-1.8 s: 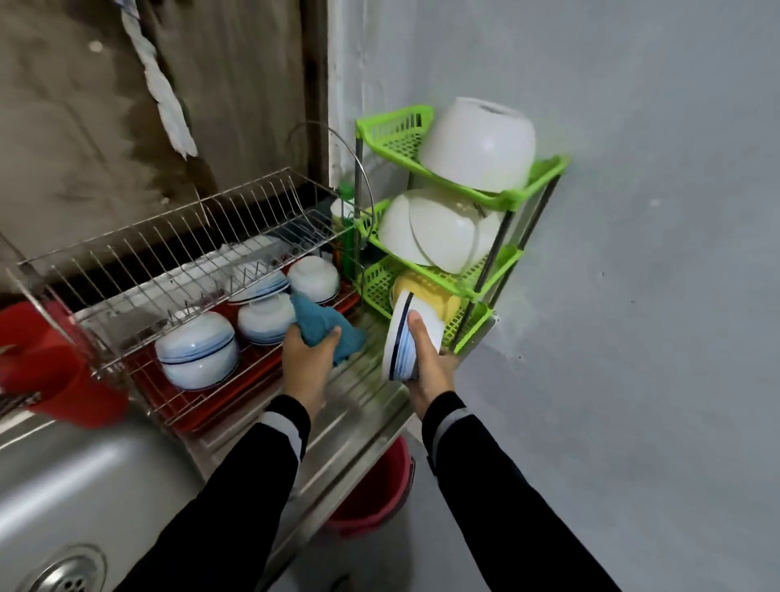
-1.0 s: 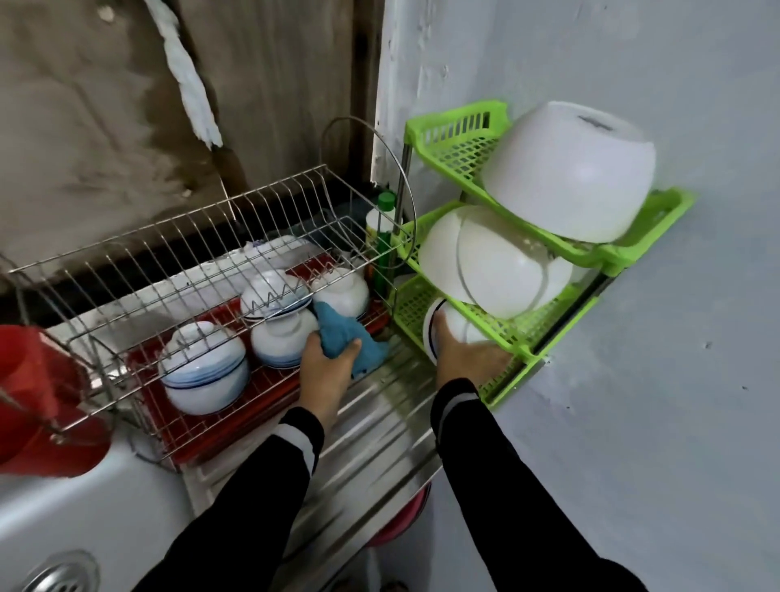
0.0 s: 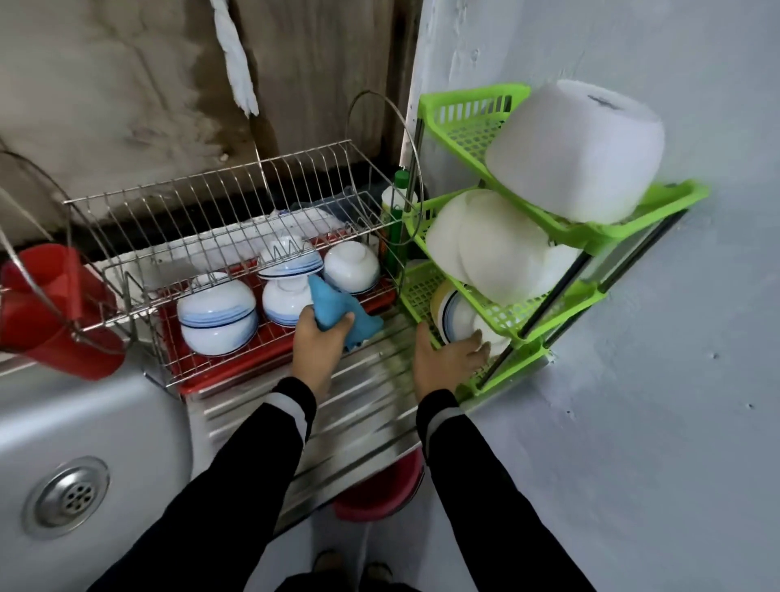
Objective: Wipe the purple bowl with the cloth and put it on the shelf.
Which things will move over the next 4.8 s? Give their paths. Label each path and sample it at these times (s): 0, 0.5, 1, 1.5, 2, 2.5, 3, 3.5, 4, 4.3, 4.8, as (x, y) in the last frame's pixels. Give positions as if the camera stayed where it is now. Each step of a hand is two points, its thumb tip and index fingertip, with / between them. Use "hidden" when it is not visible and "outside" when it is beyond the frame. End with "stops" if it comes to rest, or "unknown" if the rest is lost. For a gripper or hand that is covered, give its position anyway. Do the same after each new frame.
blue cloth: (341, 311) (257, 387) outside hidden hidden hidden hidden hidden hidden hidden hidden
left hand: (349, 314)/(337, 307) (268, 382)/(249, 375) outside unknown
right hand: (421, 325)/(478, 333) (346, 374)/(373, 349) (94, 550)/(114, 499) outside outside outside outside outside outside outside outside

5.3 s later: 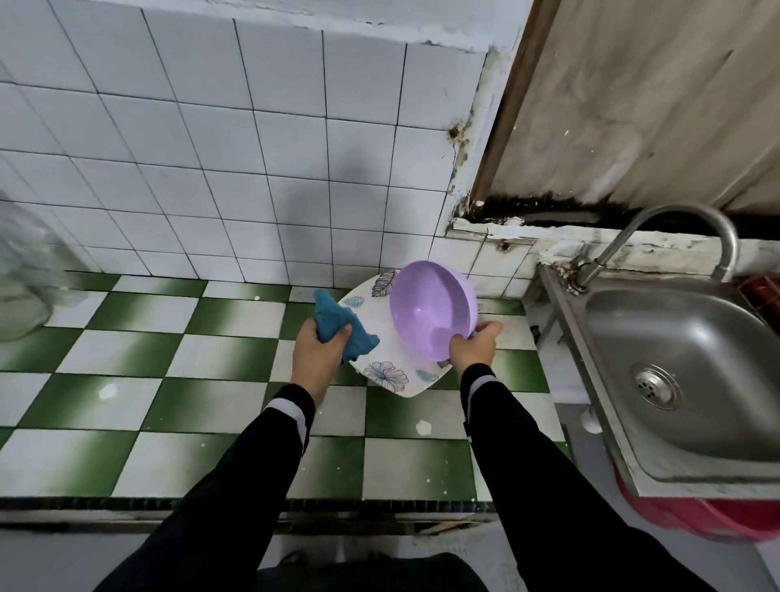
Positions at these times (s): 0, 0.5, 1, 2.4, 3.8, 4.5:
blue cloth: (342, 326) (345, 326) (333, 327) (366, 329) (338, 296) (326, 367)
purple bowl: (433, 310) (429, 307) (428, 302) (355, 309) (313, 316) (344, 307)
left hand: (347, 324)/(334, 320) (350, 324)/(338, 321) (334, 323)/(324, 319) (372, 340)/(357, 358) (342, 272)/(359, 278) (351, 358)/(344, 353)
right hand: (462, 341)/(476, 331) (457, 339)/(471, 327) (459, 339)/(470, 325) (401, 304)/(406, 298) (354, 291)/(361, 281) (395, 282)/(391, 286)

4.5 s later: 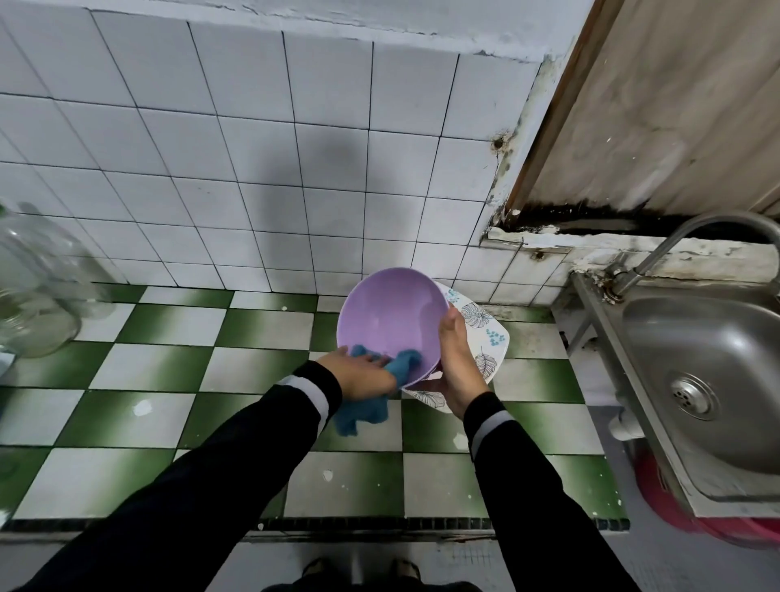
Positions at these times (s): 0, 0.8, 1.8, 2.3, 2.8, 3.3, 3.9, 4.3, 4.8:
blue cloth: (373, 386) (340, 286) (392, 324) (391, 370) (373, 329) (396, 391) (373, 331) (330, 358) (398, 319)
purple bowl: (392, 326) (406, 326) (364, 343) (379, 345) (360, 360) (371, 356) (399, 364) (395, 334) (412, 338)
left hand: (402, 378)/(387, 370) (332, 277)/(334, 285) (406, 325)/(410, 335) (370, 388)/(385, 367) (365, 347)/(371, 320) (407, 414)/(414, 389) (399, 371)/(403, 344) (348, 329)/(358, 340) (406, 338)/(395, 292)
right hand: (451, 302)/(437, 302) (467, 306)/(443, 309) (411, 317)/(407, 310) (408, 320)/(417, 307) (408, 336)/(400, 325) (414, 332)/(412, 321) (443, 345)/(400, 369) (456, 361)/(442, 337) (415, 315)/(398, 313)

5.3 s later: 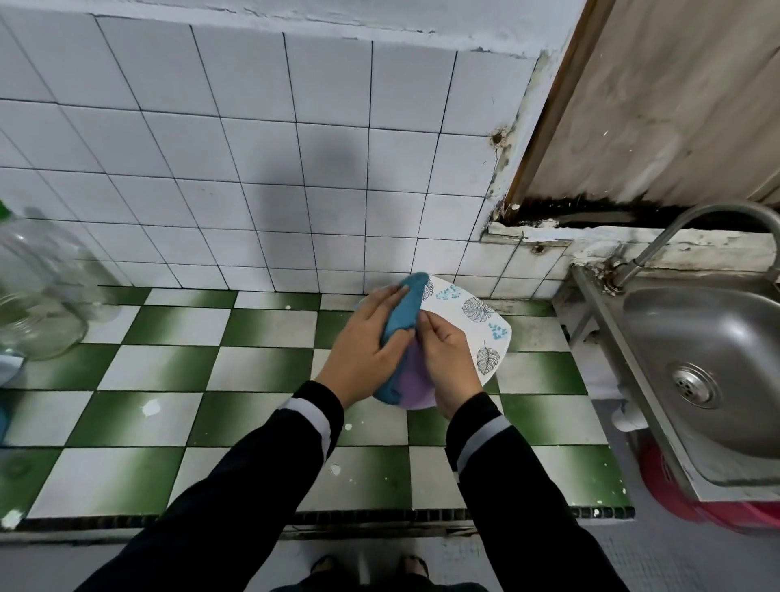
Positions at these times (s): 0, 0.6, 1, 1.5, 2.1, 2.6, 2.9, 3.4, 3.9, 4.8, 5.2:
blue cloth: (402, 327) (335, 327) (376, 337) (399, 320) (383, 343) (382, 335) (363, 329) (393, 339) (350, 315) (413, 346) (398, 385)
purple bowl: (411, 358) (398, 343) (410, 313) (411, 348) (410, 346) (411, 351) (407, 341) (419, 321) (388, 343) (392, 342) (403, 343)
left hand: (407, 326)/(407, 290) (331, 309)/(345, 312) (381, 340)/(367, 296) (402, 316)/(406, 276) (371, 323)/(376, 301) (372, 307)/(380, 316) (353, 309)/(368, 312) (399, 367)/(394, 308) (340, 300)/(350, 281) (417, 360)/(416, 330) (418, 368)/(426, 374)
right hand: (414, 314)/(397, 323) (452, 329)/(440, 320) (447, 317)/(434, 305) (414, 306)/(401, 304) (454, 313)/(443, 312) (435, 307)/(431, 319) (461, 321)/(453, 317) (447, 329)/(437, 324) (458, 316)/(438, 337) (446, 328)/(379, 340) (452, 328)/(389, 346)

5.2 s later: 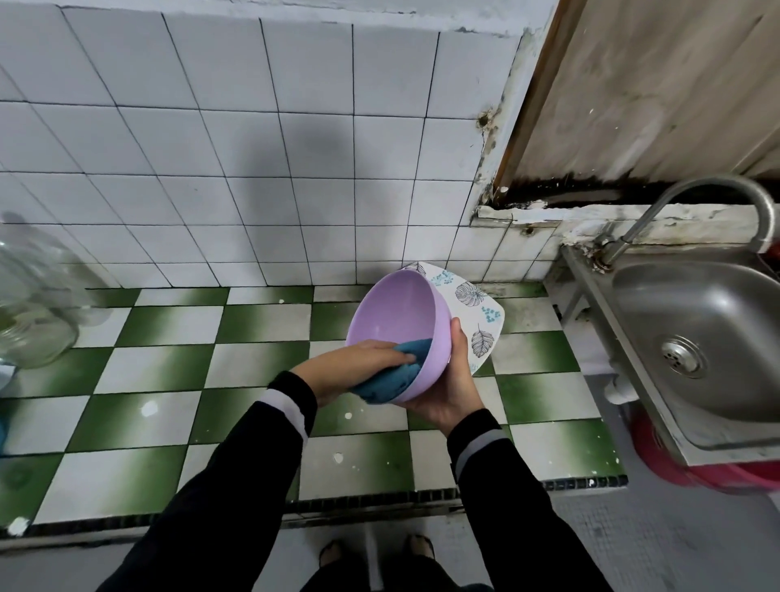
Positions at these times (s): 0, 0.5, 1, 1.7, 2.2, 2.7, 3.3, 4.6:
blue cloth: (396, 372) (463, 345) outside outside outside outside outside outside
purple bowl: (399, 331) (546, 352) outside outside outside outside outside outside
left hand: (415, 354)/(422, 360) (470, 349)/(475, 333) outside outside outside outside outside outside
right hand: (447, 313)/(385, 334) (575, 343)/(532, 338) outside outside outside outside outside outside

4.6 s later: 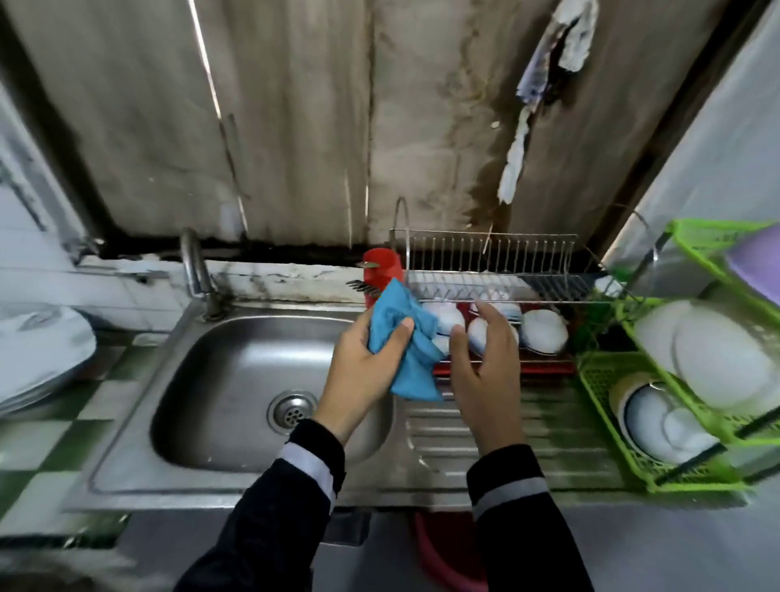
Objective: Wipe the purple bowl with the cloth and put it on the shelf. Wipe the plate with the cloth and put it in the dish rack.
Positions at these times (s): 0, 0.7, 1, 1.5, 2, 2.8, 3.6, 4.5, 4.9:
blue cloth: (406, 339) outside outside outside outside outside outside outside outside
square white plate with leaf pattern: (34, 348) (34, 348) (34, 348) (34, 348) (34, 348) (29, 373) (36, 384) (62, 380) (61, 378)
left hand: (407, 320)/(407, 311) outside outside outside outside outside outside outside outside
right hand: (461, 327)/(472, 305) (34, 467)/(74, 418) outside outside outside (3, 388)/(22, 400) (25, 403)/(23, 401) (45, 386)/(58, 387) (41, 382)/(56, 382)

